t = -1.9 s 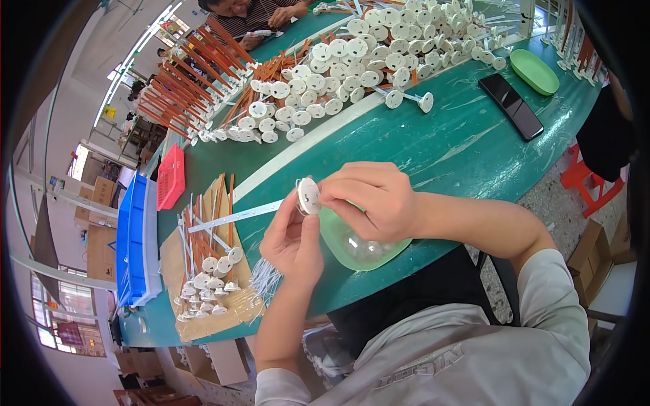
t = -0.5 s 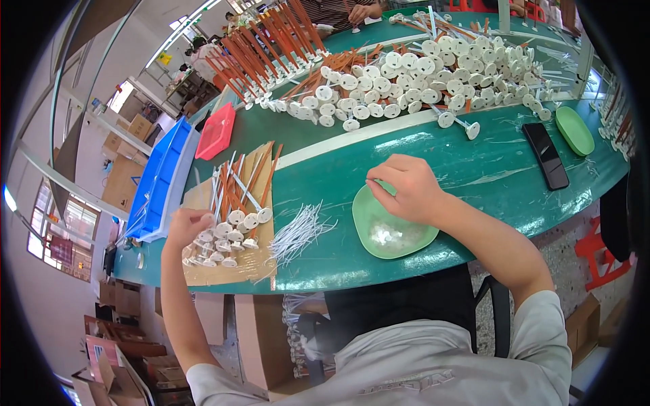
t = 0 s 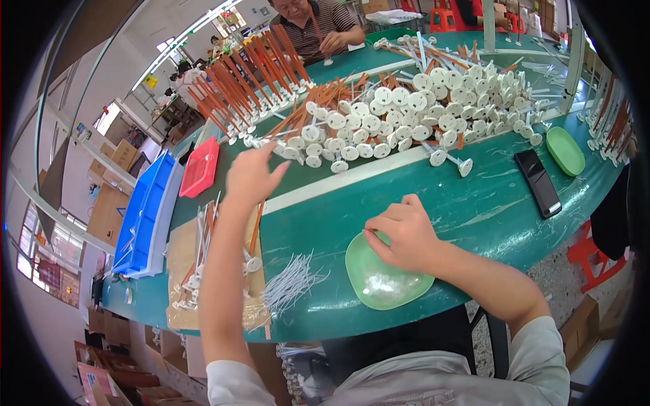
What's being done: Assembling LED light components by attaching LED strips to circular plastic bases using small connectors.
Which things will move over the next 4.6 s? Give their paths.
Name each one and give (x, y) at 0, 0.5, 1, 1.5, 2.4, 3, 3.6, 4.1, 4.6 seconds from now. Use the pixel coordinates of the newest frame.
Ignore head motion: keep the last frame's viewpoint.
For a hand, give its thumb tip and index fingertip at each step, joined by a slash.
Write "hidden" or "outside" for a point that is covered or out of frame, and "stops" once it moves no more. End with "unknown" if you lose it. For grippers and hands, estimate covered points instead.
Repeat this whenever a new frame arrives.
LED strip with round white base: hidden hidden hidden (239, 179) (337, 194) (317, 187) (321, 195) (316, 190) (346, 200)
left hand: (287, 168)/(275, 149) (315, 157)/(304, 150) (313, 163)/(295, 140) (316, 158)/(304, 157) (353, 249)/(344, 234) (341, 245)/(359, 227) (356, 264)/(363, 233) (355, 265)/(353, 217) (366, 275)/(368, 237)
right hand: (376, 230)/(377, 231) (376, 224)/(377, 225) (371, 230)/(373, 231) (370, 235)/(373, 234) (357, 261)/(354, 239) (367, 251)/(353, 248) (372, 253)/(366, 255) (374, 263)/(365, 260) (367, 243)/(359, 225)

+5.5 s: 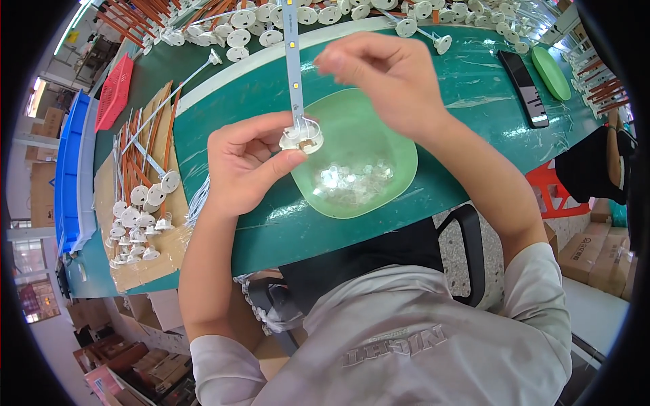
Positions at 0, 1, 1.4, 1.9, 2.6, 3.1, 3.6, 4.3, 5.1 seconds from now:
LED strip with round white base: (295, 76) (319, 72) (280, 79) (241, 73) (237, 69) (218, 140) (212, 135) (218, 131) (84, 138)
left hand: (303, 155)/(305, 116) (287, 130)/(273, 112) (289, 123)/(267, 106) (231, 102)/(257, 91) (250, 104)/(266, 82) (246, 144)/(258, 92) (234, 150)/(251, 103) (255, 166)/(256, 114) (149, 151)/(148, 119)
right hand: (329, 65)/(322, 71) (305, 131)/(303, 122) (309, 100)/(311, 100) (345, 181)/(320, 168) (324, 127)/(325, 125) (308, 131)/(300, 120) (301, 147)/(292, 138) (315, 150)/(305, 135) (327, 101)/(324, 92)

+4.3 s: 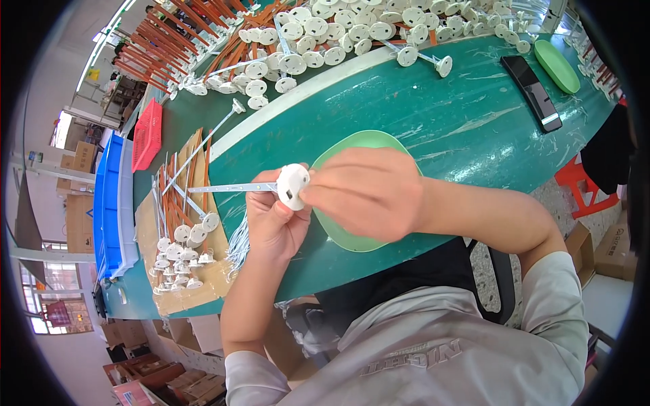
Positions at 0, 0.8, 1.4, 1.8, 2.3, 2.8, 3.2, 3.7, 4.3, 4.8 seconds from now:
LED strip with round white base: (249, 187) (128, 185) hidden hidden hidden hidden hidden hidden hidden hidden
LED strip with round white base: (206, 139) (206, 139) (206, 139) (196, 153) (205, 112) (255, 132) (253, 135) (258, 129) (268, 123) (259, 125)
left hand: (283, 213)/(279, 168) (191, 198)/(186, 169) (159, 220)/(145, 217) (254, 109)/(234, 115) (279, 149)/(270, 114) (322, 180)/(314, 147) (319, 170)/(309, 144) (308, 156)/(299, 135) (319, 162)/(311, 141) (288, 173)/(289, 136)
right hand: (331, 197)/(319, 187) (339, 149)/(334, 144) (340, 155)/(340, 151) (340, 160)/(342, 156) (332, 158)/(329, 141) (333, 172)/(328, 161) (331, 163)/(322, 155) (365, 180)/(347, 172) (363, 179)/(358, 177) (341, 163)/(328, 162)

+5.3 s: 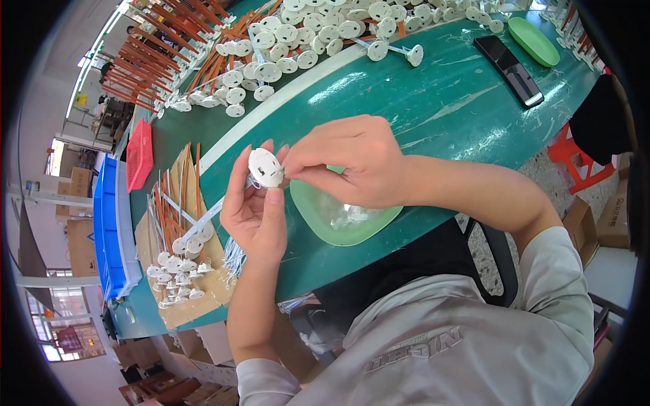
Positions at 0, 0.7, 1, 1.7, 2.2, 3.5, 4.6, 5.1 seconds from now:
LED strip with round white base: (220, 205) (231, 203) (229, 201) (225, 196) (219, 200) (149, 206) hidden hidden
left hand: (276, 185)/(247, 144) (280, 185)/(249, 146) (287, 182)/(260, 143) (285, 181)/(269, 144) (287, 170)/(271, 138) (272, 153)/(261, 124) (170, 131)/(170, 107) (177, 111)/(182, 103)
right hand: (303, 171)/(298, 166) (302, 171)/(298, 165) (302, 174)/(296, 166) (301, 173)/(296, 164) (302, 163)/(295, 156) (313, 135)/(306, 132) (315, 180)/(310, 176) (322, 185)/(318, 177)

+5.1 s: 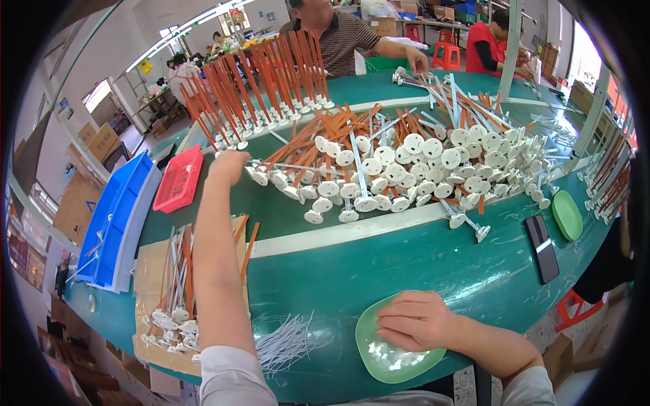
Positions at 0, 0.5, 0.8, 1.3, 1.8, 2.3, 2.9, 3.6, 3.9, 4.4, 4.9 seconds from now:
LED strip with round white base and looped wires: (284, 165) (204, 177) (223, 189) (324, 211) (434, 234) (366, 212) (362, 216) (341, 279) (342, 271) (375, 235) (365, 236)
left hand: (240, 165)/(247, 159) (179, 176)/(178, 171) (189, 198)/(182, 193) (323, 355)/(330, 367) (392, 315)/(382, 291) (382, 305)/(372, 279) (356, 295)/(372, 290) (365, 324)/(365, 320) (366, 322)/(364, 317) (336, 272)/(332, 260) (385, 317)/(393, 286)
right hand: (384, 328)/(386, 323) (380, 339)/(384, 332) (378, 337)/(384, 332) (379, 323)/(379, 314) (409, 259)/(398, 261) (409, 301)/(410, 297) (397, 313)/(395, 317) (391, 328)/(390, 323) (391, 321)/(392, 315) (396, 313)/(399, 317) (400, 312)/(401, 318)

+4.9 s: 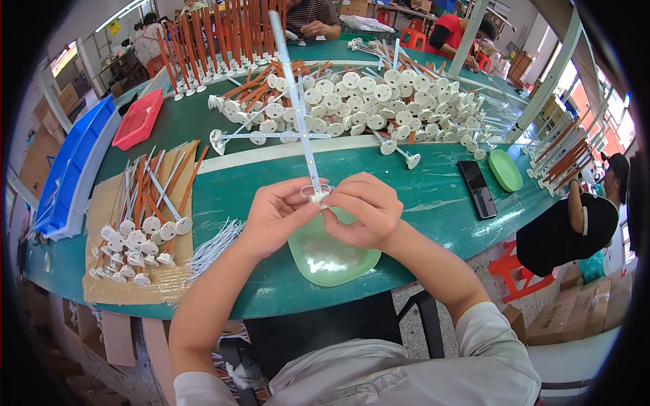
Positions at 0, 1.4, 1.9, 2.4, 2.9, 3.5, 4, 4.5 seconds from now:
LED strip with round white base and looped wires: (302, 124) (267, 133) (265, 142) (254, 156) (251, 154) (256, 159) (250, 151) (249, 171)
left hand: (318, 207)/(326, 182) (302, 177)/(299, 164) (299, 177)/(300, 166) (294, 182)/(296, 171) (288, 181)/(293, 169) (293, 181)/(296, 175) (263, 171)/(277, 161) (291, 195)/(279, 173)
right hand: (333, 202)/(332, 197) (324, 240)/(318, 231) (322, 205)/(319, 201) (336, 194)/(333, 191) (331, 200)/(328, 190) (331, 196)/(327, 189) (333, 188)/(339, 183) (325, 206)/(326, 197)

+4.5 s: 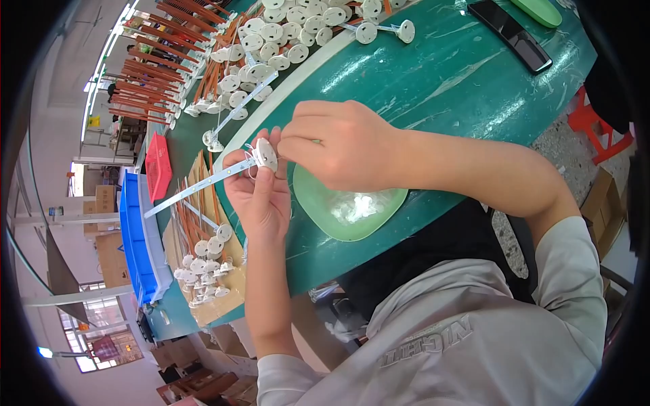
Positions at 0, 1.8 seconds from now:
left hand: (266, 169)/(247, 153) (258, 180)/(257, 145)
right hand: (310, 156)/(300, 149) (301, 175)/(295, 170)

